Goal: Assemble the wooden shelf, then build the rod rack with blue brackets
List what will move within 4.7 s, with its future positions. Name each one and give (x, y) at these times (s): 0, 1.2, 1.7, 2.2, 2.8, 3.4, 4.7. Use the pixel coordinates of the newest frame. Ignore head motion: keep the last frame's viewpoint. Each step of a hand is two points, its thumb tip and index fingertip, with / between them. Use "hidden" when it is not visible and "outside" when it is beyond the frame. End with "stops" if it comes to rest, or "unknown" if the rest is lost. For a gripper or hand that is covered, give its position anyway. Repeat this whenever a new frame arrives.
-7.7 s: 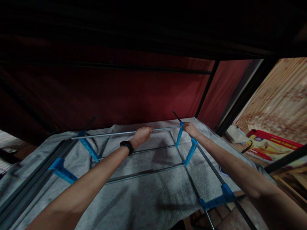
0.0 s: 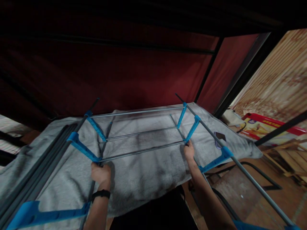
right hand: (186, 147)/(186, 140) (178, 133)/(179, 128) unknown

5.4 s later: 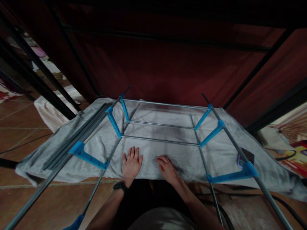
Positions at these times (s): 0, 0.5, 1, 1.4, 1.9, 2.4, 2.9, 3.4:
right hand: (160, 164)/(154, 160) (154, 152)/(152, 153) (151, 166)/(149, 167) (147, 175)/(147, 177) (147, 176)/(147, 178) (150, 174)/(148, 176) (153, 176)/(151, 178) (148, 179)/(148, 181)

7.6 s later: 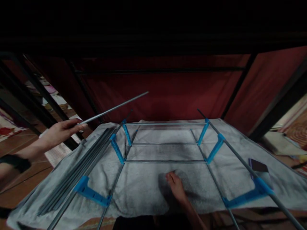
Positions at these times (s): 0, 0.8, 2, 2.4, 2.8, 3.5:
gray metal rod: hidden (158, 136) (165, 149) (170, 144) (167, 139) (168, 136)
right hand: (169, 176)/(165, 178) (193, 156)/(192, 154) (191, 149)/(192, 150) unknown

